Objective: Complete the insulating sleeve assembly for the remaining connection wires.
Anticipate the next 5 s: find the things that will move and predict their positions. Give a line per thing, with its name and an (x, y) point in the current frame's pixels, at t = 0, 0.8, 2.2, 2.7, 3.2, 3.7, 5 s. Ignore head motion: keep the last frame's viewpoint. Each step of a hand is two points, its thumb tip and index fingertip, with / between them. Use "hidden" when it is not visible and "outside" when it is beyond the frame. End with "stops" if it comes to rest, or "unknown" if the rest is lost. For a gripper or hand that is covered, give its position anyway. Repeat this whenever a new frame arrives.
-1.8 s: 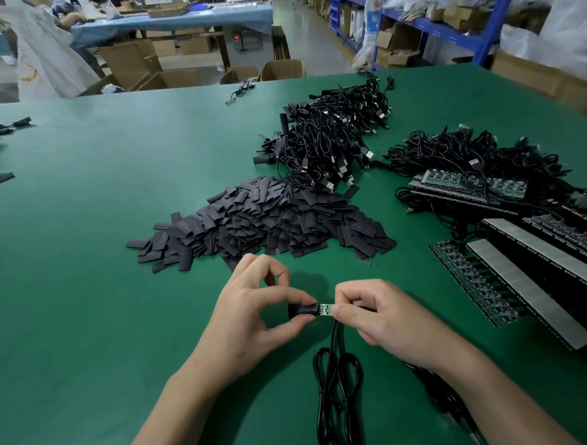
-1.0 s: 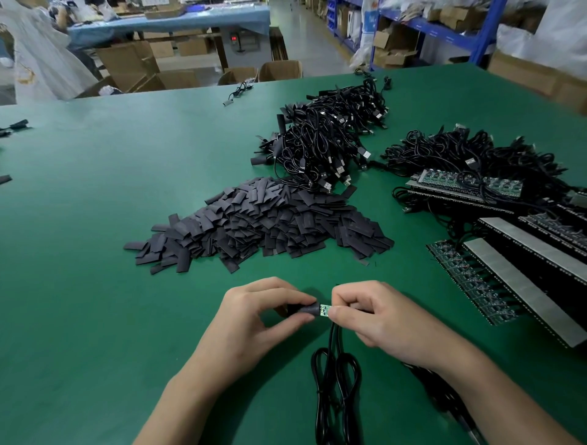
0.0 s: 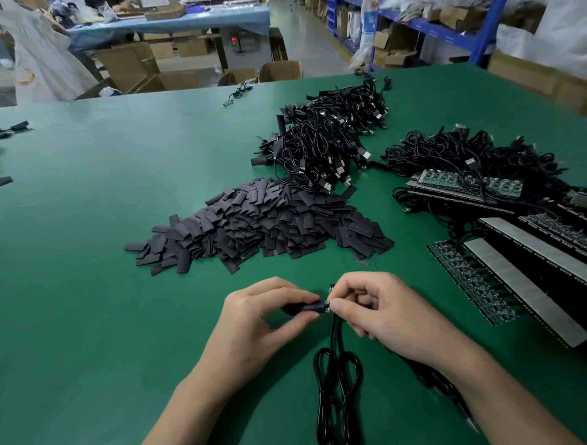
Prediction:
black USB cable with small circuit board: (420, 370) (399, 358) (371, 321) hidden hidden hidden hidden
black USB cable with small circuit board: (325, 379) (325, 379) (325, 379) (325, 379) (323, 377) (316, 386) (352, 351)
black USB cable with small circuit board: hidden hidden (420, 357) (420, 357) (446, 392) (392, 358) (412, 359)
flat black insulating sleeve: (306, 307) (306, 297) (288, 229) hidden hidden hidden hidden
left hand: (313, 311)/(315, 297) (309, 301)/(310, 284) (258, 259)/(266, 251) (336, 309)/(324, 276) (342, 320)/(332, 286) (321, 295)/(321, 296) (272, 202)/(281, 224)
right hand: (329, 303)/(331, 310) (328, 289)/(328, 305) (332, 281)/(330, 291) (320, 111)/(321, 110) (330, 304)/(347, 292) (326, 300)/(324, 286) (359, 269)/(353, 286)

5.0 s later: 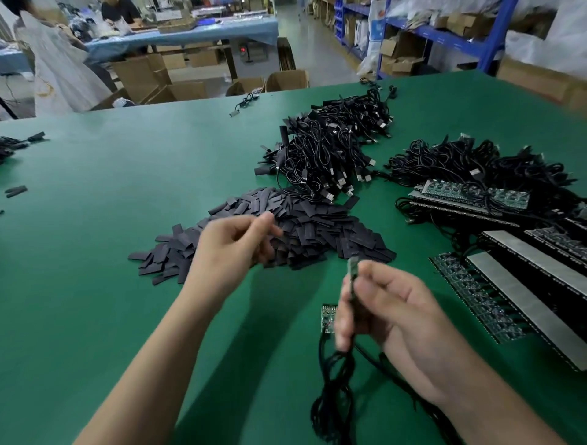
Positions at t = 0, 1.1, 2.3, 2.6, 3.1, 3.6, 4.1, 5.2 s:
black USB cable with small circuit board: (338, 376) (402, 373) (402, 405) (405, 408) (406, 408) (411, 409) (412, 406) (393, 389)
flat black insulating sleeve: hidden (304, 241) (292, 311) (296, 315) (300, 322) (304, 328) (307, 330) (307, 324)
left hand: (270, 214)/(280, 236) (301, 235)/(305, 237) (307, 321)/(304, 305) (309, 324)/(306, 311) (310, 330)/(309, 313) (313, 337)/(312, 320) (313, 337)/(316, 320) (315, 328)/(316, 313)
right hand: (352, 287)/(346, 304) (349, 273)/(352, 297) (326, 312)/(320, 326) (323, 317)/(328, 329) (322, 323)/(331, 337) (324, 327)/(331, 340) (325, 332)/(329, 341) (331, 324)/(328, 330)

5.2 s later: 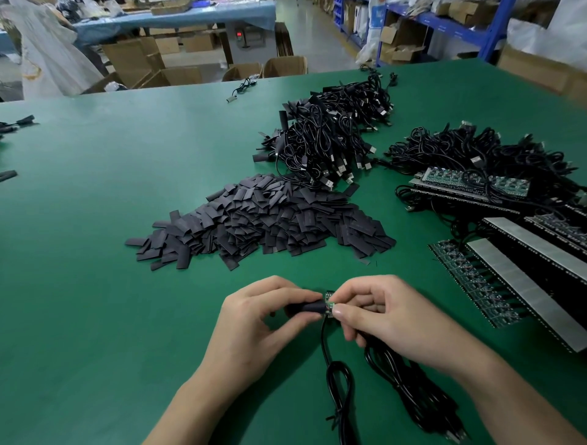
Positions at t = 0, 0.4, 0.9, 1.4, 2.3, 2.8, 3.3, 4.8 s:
black USB cable with small circuit board: (394, 369) (395, 369) (399, 371) (402, 374) (366, 362) (360, 360) (355, 305) hidden
black USB cable with small circuit board: hidden hidden hidden hidden (432, 398) (432, 398) (432, 398) (403, 365)
flat black insulating sleeve: (308, 308) (309, 310) (307, 310) (308, 313) (312, 283) (307, 283) (323, 206) (283, 103)
left hand: (316, 312)/(317, 298) (318, 314)/(318, 298) (317, 312)/(318, 300) (318, 317)/(320, 303) (303, 290)/(298, 270) (298, 285)/(297, 274) (286, 273)/(294, 297) (317, 298)/(317, 299)
right hand: (332, 308)/(329, 313) (334, 310)/(337, 317) (332, 311)/(331, 311) (330, 318)/(331, 313) (323, 304)/(325, 309) (316, 312)/(319, 310) (343, 270)/(344, 283) (322, 302)/(323, 285)

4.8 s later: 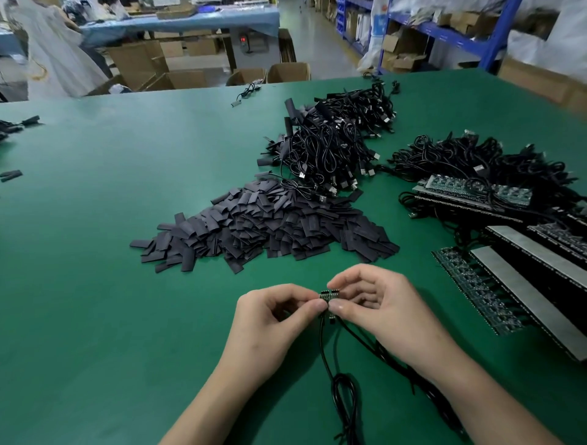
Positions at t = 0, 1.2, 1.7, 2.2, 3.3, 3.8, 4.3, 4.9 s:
black USB cable with small circuit board: (345, 398) (338, 381) (439, 354) (420, 347) (422, 383) (428, 393) (413, 378) (423, 386)
black USB cable with small circuit board: (408, 372) (416, 383) (387, 358) stops
left hand: (323, 303)/(322, 304) (316, 289)/(314, 287) (341, 225)/(346, 207) (331, 228)/(328, 217) (306, 315)/(308, 301) (310, 324)/(311, 312) (308, 316)/(311, 304) (310, 322)/(313, 310)
right hand: (327, 307)/(329, 290) (323, 306)/(318, 302) (399, 263)/(392, 286) (368, 261)/(369, 282) (339, 305)/(356, 325) (334, 315)/(352, 333) (335, 314)/(333, 330) (335, 316)/(331, 334)

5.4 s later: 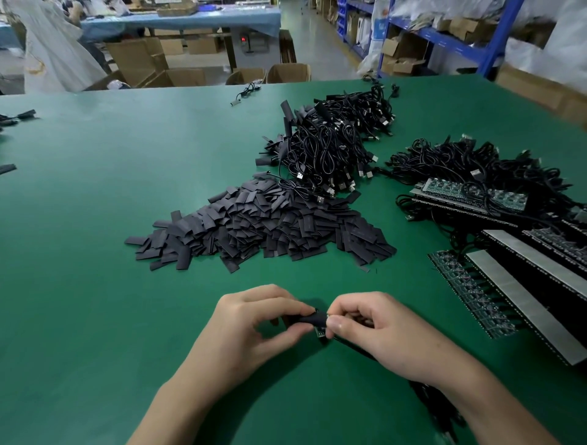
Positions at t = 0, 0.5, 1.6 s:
black USB cable with small circuit board: (425, 392) (390, 364) (355, 308)
flat black insulating sleeve: (310, 319) (307, 288) (307, 217)
left hand: (309, 324)/(311, 310) (297, 296)/(293, 271) (275, 264)/(267, 235)
right hand: (326, 321)/(326, 337) (329, 300)/(324, 319) (324, 248)/(327, 263)

